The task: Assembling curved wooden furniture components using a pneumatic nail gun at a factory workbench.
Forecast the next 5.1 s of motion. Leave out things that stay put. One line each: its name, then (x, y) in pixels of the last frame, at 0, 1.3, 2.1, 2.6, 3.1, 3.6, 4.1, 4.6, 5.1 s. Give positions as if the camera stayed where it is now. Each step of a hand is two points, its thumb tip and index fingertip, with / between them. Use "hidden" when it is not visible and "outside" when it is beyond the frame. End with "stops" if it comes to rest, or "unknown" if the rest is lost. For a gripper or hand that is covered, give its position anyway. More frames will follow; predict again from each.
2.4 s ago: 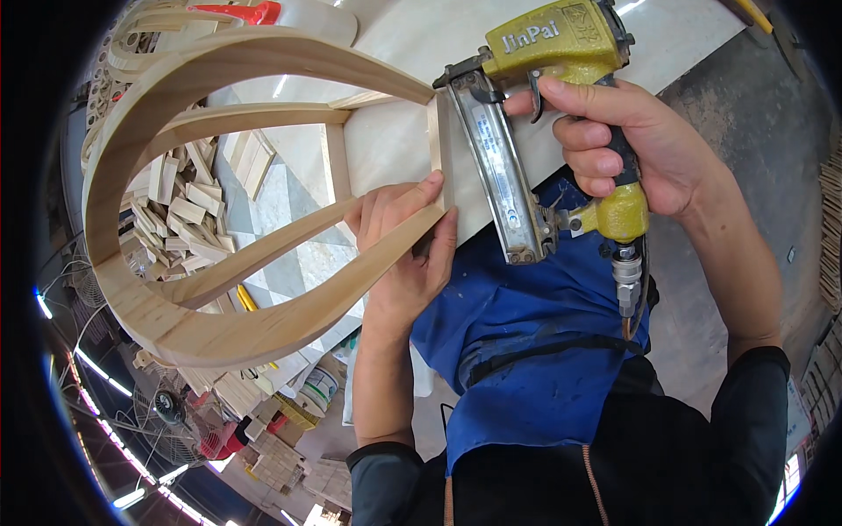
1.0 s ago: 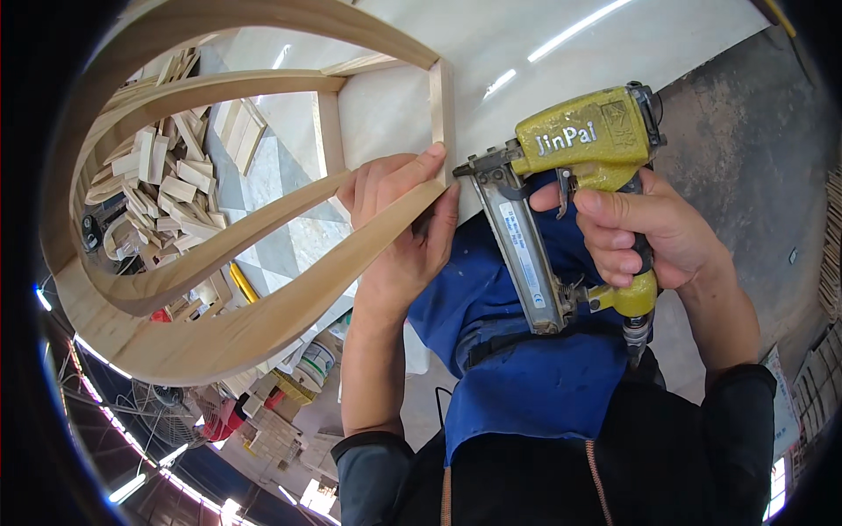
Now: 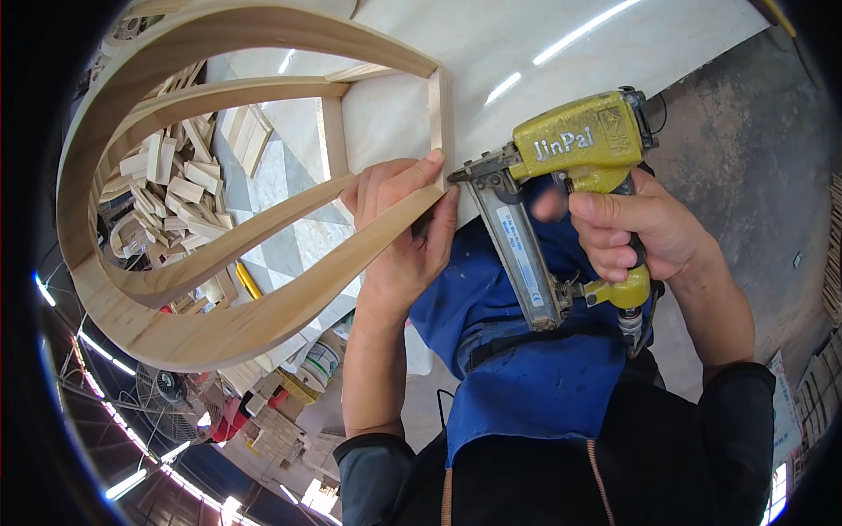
yellow pneumatic nail gun: (575, 193) (655, 40) (564, 14) (572, 16) (568, 19) (564, 18) (566, 20) (566, 17) (594, 1)
arched wooden frame with base: hidden (250, 170) (172, 113) (201, 15) (192, 1) stops
right hand: (570, 200)/(543, 214) (664, 69)/(624, 11) (580, 76)/(540, 5) (583, 74)/(546, 10) stops

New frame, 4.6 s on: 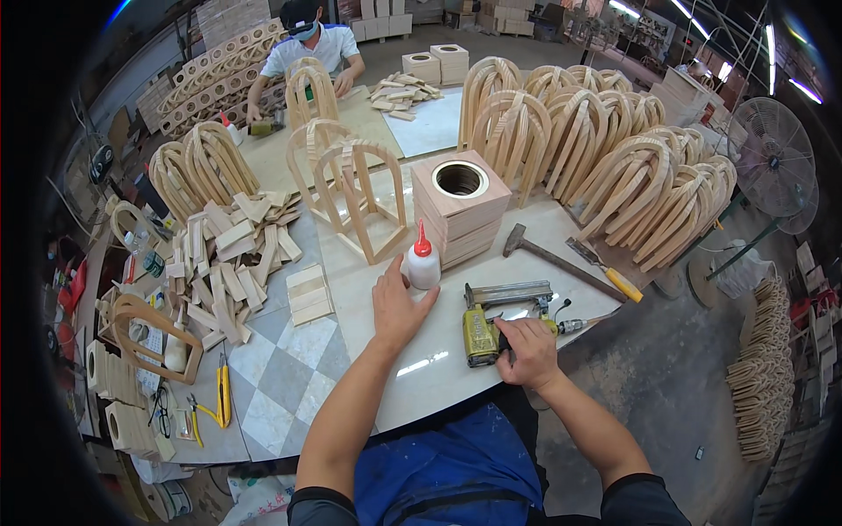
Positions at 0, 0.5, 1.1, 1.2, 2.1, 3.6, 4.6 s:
yellow pneumatic nail gun: (505, 323) (521, 315) stops
four-legged arched wooden frame: hidden hidden (529, 110) (530, 82) (411, 301) (373, 287) (349, 307)
short wooden slat: (312, 314) (312, 314) (312, 314) (312, 314) (315, 307) (461, 404) (429, 375)
left hand: (433, 294)/(401, 261) (423, 402)/(406, 369) (423, 392)/(408, 365) (426, 391)/(414, 364) (315, 314)/(311, 309) (440, 410)/(440, 402) (402, 397)/(401, 380)
right hand: (506, 352)/(498, 320) (549, 187)/(550, 151) (559, 80)/(562, 78) (580, 39)/(585, 36) (421, 306)/(420, 280) (475, 419)/(467, 397) (436, 377)/(431, 371)

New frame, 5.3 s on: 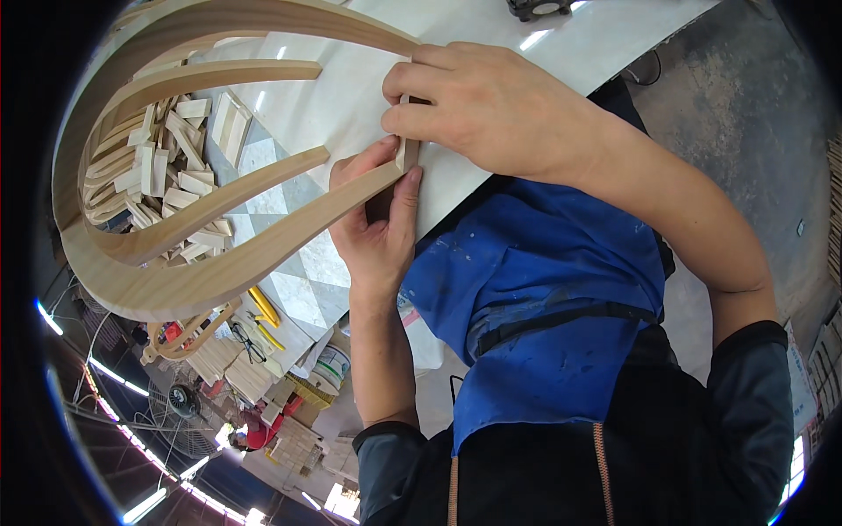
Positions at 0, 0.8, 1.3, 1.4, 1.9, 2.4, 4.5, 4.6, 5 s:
yellow pneumatic nail gun: (539, 8) (539, 8) (539, 8) (539, 8) (539, 8) outside (533, 171) stops
four-legged arched wooden frame: (224, 151) (219, 175) (216, 178) (215, 178) (215, 178) (226, 141) (213, 177) stops
short wooden slat: (409, 129) (408, 125) (411, 130) (411, 129) (417, 110) stops
right hand: (422, 127)/(416, 119) (424, 141)/(418, 124) (421, 142)/(421, 128) (423, 141)/(419, 127) (548, 66)/(505, 35) (637, 9)/outside (531, 166)/(500, 182) unknown

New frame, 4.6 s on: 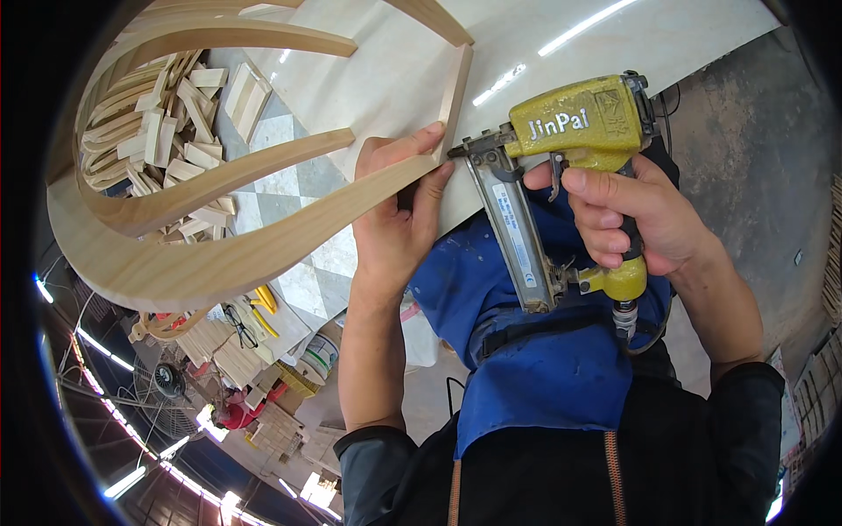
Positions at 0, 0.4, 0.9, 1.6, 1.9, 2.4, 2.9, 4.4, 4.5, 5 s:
yellow pneumatic nail gun: (574, 178) (572, 177) (574, 180) (579, 175) (616, 156) (641, 87) (621, 90) (604, 121) stops
four-legged arched wooden frame: (230, 145) (230, 143) (236, 129) (239, 123) (252, 105) (272, 134) (253, 164) (245, 183) stops
short wooden slat: (454, 103) (452, 104) (451, 103) (456, 100) (456, 100) (454, 124) (447, 127) (445, 135) stops

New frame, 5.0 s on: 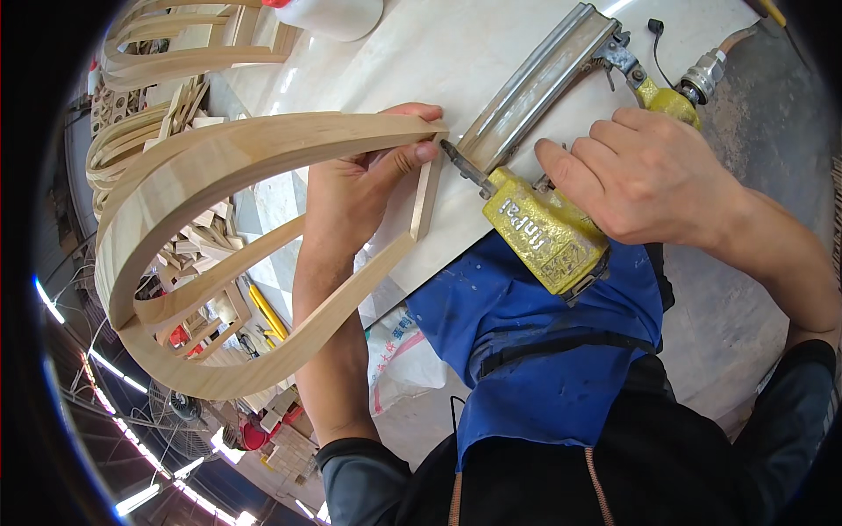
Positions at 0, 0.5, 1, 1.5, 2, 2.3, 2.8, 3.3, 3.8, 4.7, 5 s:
yellow pneumatic nail gun: (575, 158) (580, 107) (566, 13) (577, 16) stops
four-legged arched wooden frame: (257, 243) (257, 230) (270, 210) (277, 186) (235, 133) (203, 189) (203, 189) (239, 175) (243, 218) (257, 204) (252, 204)
short wooden slat: (428, 187) (428, 185) (432, 184) (438, 191) (362, 179) (350, 189) hidden hidden hidden (347, 226) (349, 227)
short wooden slat: (251, 165) (251, 165) (251, 165) (255, 158) (259, 152) (240, 187) (457, 298) (458, 190) (454, 167) (450, 153) (450, 157)
left hand: (433, 146)/(436, 116) (430, 149)/(435, 116) (380, 198)/(383, 151) (328, 247)/(308, 232) (265, 164)/(256, 150) (256, 195)/(249, 184) (455, 270)/(432, 250) (454, 214)/(447, 177) (457, 207)/(444, 176) stops
right hand: (567, 163)/(587, 168) (588, 108)/(571, 88) (636, 60)/(578, 4) (445, 141)/(417, 105) (416, 196)/(411, 163) (468, 271)/(442, 238) (484, 281)/(454, 263) (496, 168)/(473, 152) (474, 171)/(457, 160) (452, 178)/(445, 165) (503, 162)/(455, 140)

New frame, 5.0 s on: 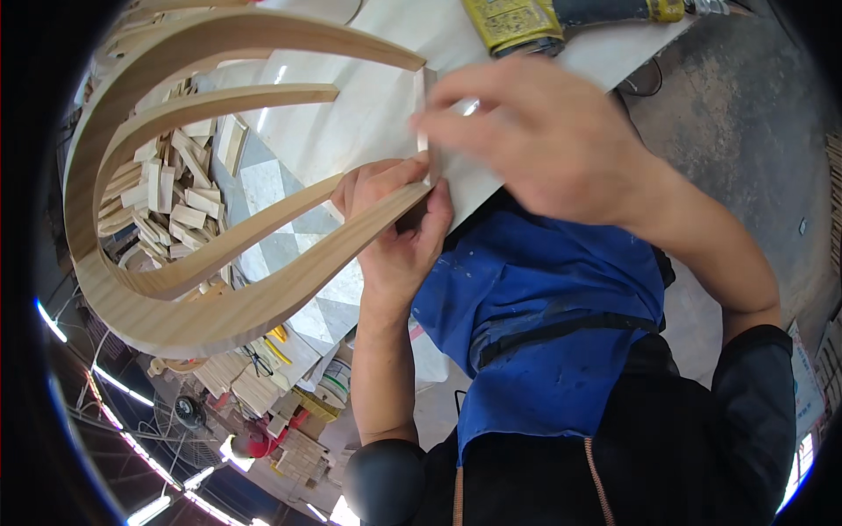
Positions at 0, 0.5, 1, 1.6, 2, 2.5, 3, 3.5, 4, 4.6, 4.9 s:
yellow pneumatic nail gun: (539, 18) (535, 21) (577, 175) (557, 174) (555, 173) (558, 173) (558, 183) (587, 156) (602, 98) (572, 112) (570, 115)
four-legged arched wooden frame: (230, 178) (223, 168) (218, 184) (229, 186) (227, 195) (227, 194) (227, 194) (219, 171) (229, 175) (255, 155) (269, 154)
short wooden slat: (426, 125) (431, 121) (431, 121) (426, 123) (427, 122) (426, 121) (426, 121) (430, 124) (430, 137) (423, 151) (423, 151)
right hand: (484, 133)/(433, 112) (581, 36)/outside (570, 195)/(552, 190) (552, 170)/(526, 191) (550, 170)/(526, 192) (547, 170)/(529, 195) (552, 172)/(536, 204) (574, 186)/(560, 183) (598, 104)/(571, 70) (560, 132)/(541, 104) (561, 131)/(542, 99)

